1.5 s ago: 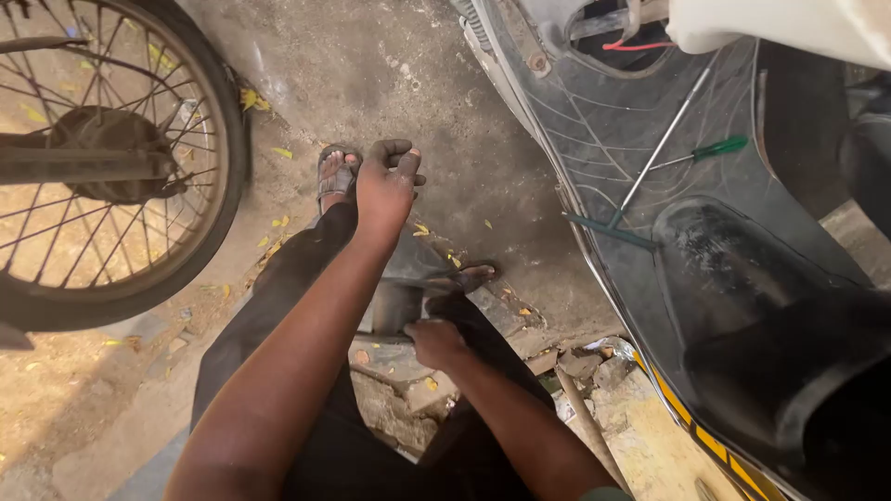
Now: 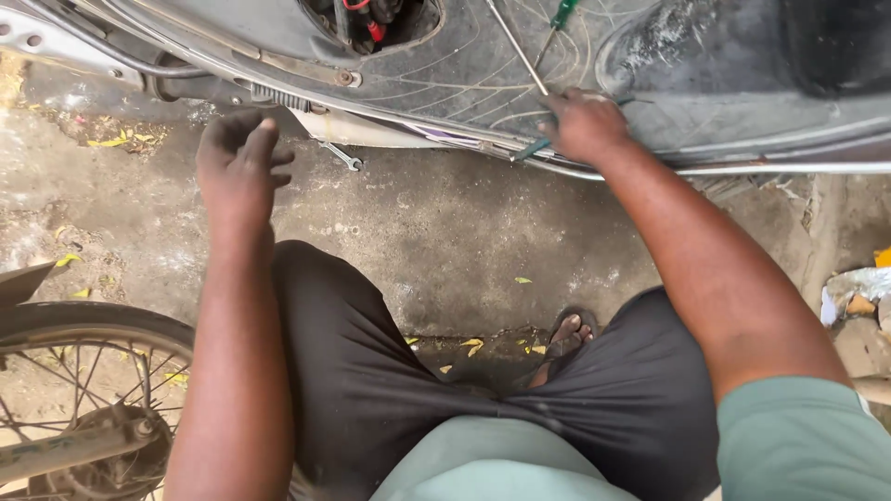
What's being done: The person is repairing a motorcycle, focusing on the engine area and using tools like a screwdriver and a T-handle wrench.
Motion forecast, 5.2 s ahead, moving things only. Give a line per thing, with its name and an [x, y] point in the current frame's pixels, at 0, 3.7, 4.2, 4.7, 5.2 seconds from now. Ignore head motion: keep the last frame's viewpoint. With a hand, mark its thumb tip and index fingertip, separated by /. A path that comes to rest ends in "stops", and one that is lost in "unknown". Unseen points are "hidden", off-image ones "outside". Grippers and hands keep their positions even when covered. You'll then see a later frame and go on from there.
T-handle wrench with teal grip: [526, 63] outside outside outside [540, 32]
red spark plug cap: [374, 29] hidden outside [448, 4] [448, 4]
right hand: [538, 129]/[542, 93] [368, 59]/[380, 43] outside [476, 83]/[494, 59] [516, 191]/[519, 142]

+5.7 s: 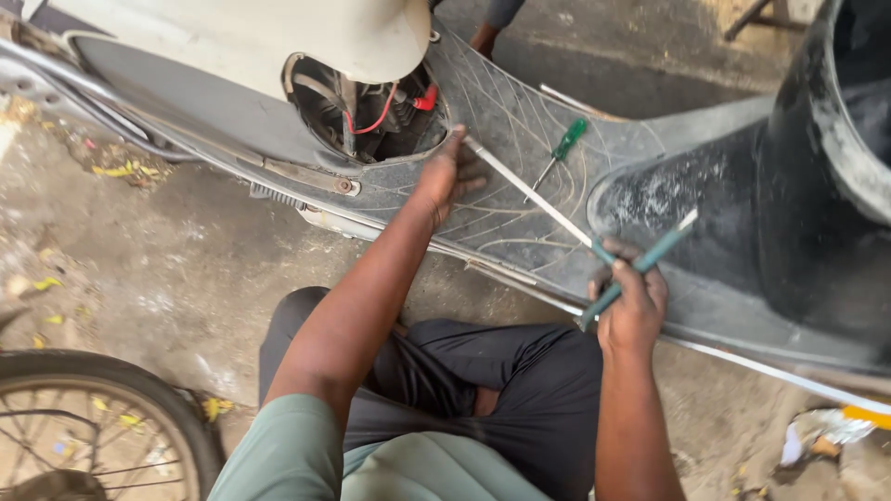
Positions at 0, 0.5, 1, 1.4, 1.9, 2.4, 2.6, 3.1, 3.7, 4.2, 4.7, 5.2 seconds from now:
T-handle wrench with teal grip: [551, 212] [537, 180] [543, 163] [545, 145] [535, 146] [541, 158] [546, 165] [547, 166] [539, 191] [540, 275] stops
green-handled screwdriver: [558, 153] [558, 153] [558, 153] [558, 153] [558, 153] [558, 153] [558, 153] [558, 153] [558, 153] [591, 144] [508, 137] [481, 140]
left hand: [461, 130]/[471, 138] [444, 111]/[461, 121] [446, 108]/[461, 119] [451, 119]/[463, 123] [451, 118]/[464, 116] [449, 121]/[455, 104] [450, 124]/[459, 112] [451, 122]/[465, 127] [498, 157]/[493, 154] [495, 162]/[490, 159] [467, 134]/[474, 143] [446, 129]/[457, 126]
right hand: [618, 262]/[612, 245] [609, 211]/[616, 192] [623, 187]/[629, 168] [642, 165]/[629, 162] [638, 176]/[634, 174] [614, 198]/[618, 187] [599, 208]/[596, 179] [607, 200]/[601, 188] [551, 274]/[545, 229] [602, 161]/[587, 122] [515, 157]/[522, 149] [493, 154]/[498, 150]

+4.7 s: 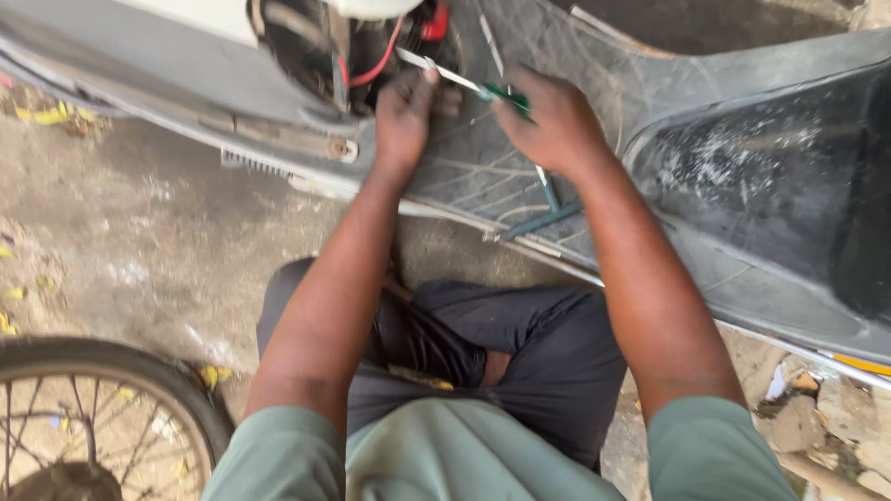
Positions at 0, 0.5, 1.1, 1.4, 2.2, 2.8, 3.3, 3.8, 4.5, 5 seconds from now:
green-handled screwdriver: [480, 90] [449, 88] [439, 63] [426, 48] [400, 42] [441, 70] [481, 69] [467, 75] [469, 74] [474, 69]
left hand: [434, 71]/[444, 82] [405, 64]/[421, 58] [407, 64]/[424, 60] [406, 56]/[426, 50] [393, 60]/[403, 52] [379, 65]/[393, 59] [376, 63]/[400, 67] [357, 69]/[389, 73] [350, 56]/[376, 63] [349, 57]/[376, 59]
right hand: [497, 104]/[505, 91] [467, 100]/[474, 94] [457, 79]/[444, 61] [465, 94]/[448, 50] [442, 73]/[420, 55] [468, 85]/[478, 82] [468, 90]/[498, 59] [471, 84]/[472, 75] [476, 82]/[500, 56] [478, 77]/[508, 25]

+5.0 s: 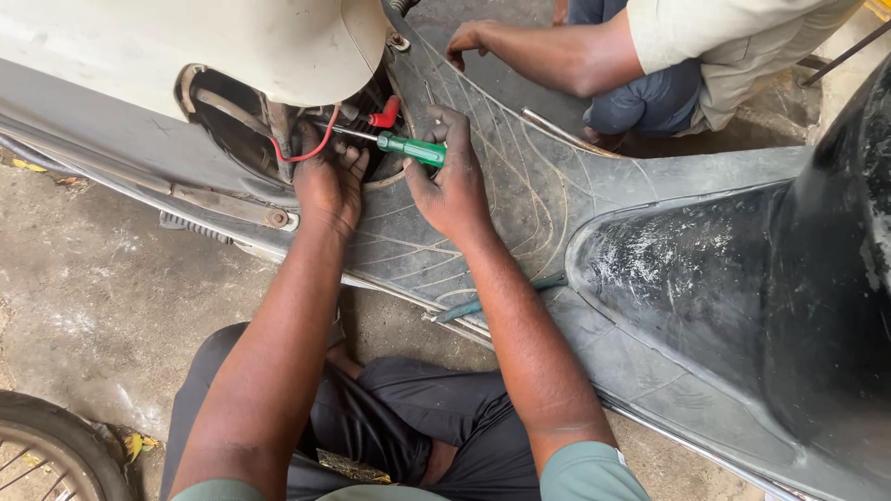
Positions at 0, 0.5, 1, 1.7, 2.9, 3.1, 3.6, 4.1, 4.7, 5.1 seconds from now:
green-handled screwdriver: [387, 142] [388, 142] [388, 144] [389, 144] [517, 153] [508, 147] [473, 126] [437, 105] [404, 100] [404, 99]
left hand: [303, 125]/[329, 130] [303, 124]/[330, 130] [304, 123]/[319, 130] [303, 125]/[307, 118] [477, 265]/[473, 248] [474, 259]/[470, 240] [410, 120]/[413, 127] [446, 132]/[437, 117] [405, 115]/[367, 79] [407, 112]/[366, 79]
right hand: [402, 150]/[431, 110] [414, 141]/[444, 110] [418, 144]/[446, 113] [415, 140]/[436, 114] [541, 134]/[535, 132] [503, 146]/[500, 149] unknown

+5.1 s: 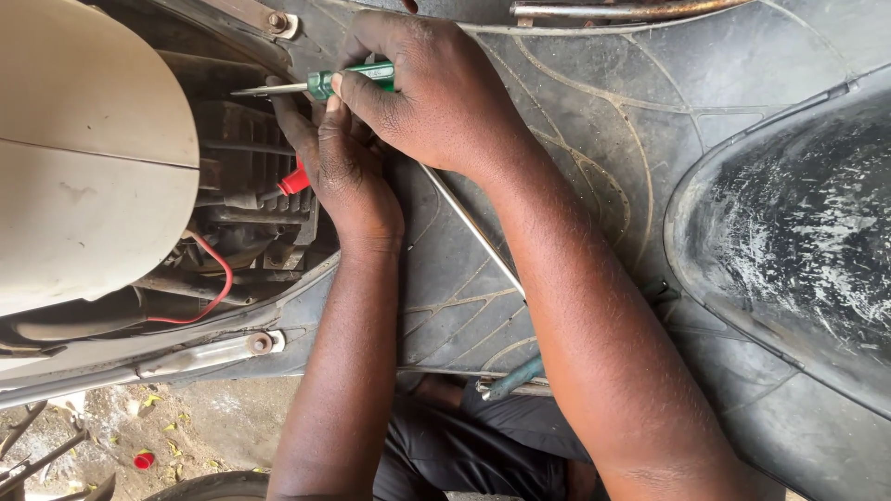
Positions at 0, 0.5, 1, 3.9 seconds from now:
left hand: [331, 103]/[277, 77] [324, 95]/[274, 78] [299, 94]/[341, 50] [319, 78]/[365, 59]
right hand: [345, 81]/[358, 61] [329, 82]/[342, 65] [338, 98]/[339, 73] [390, 71]/[399, 71]

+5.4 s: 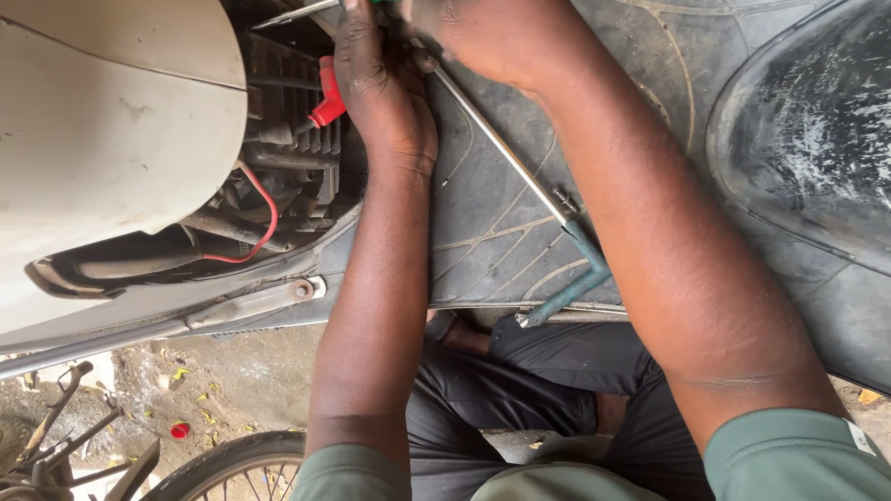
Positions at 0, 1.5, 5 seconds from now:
green-handled screwdriver: [334, 4] [359, 17] [425, 25]
left hand: [349, 8]/[382, 5] [336, 15]/[380, 6] [391, 102]/[391, 89]
right hand: outside/[422, 12] [380, 1]/outside [450, 38]/[469, 11]

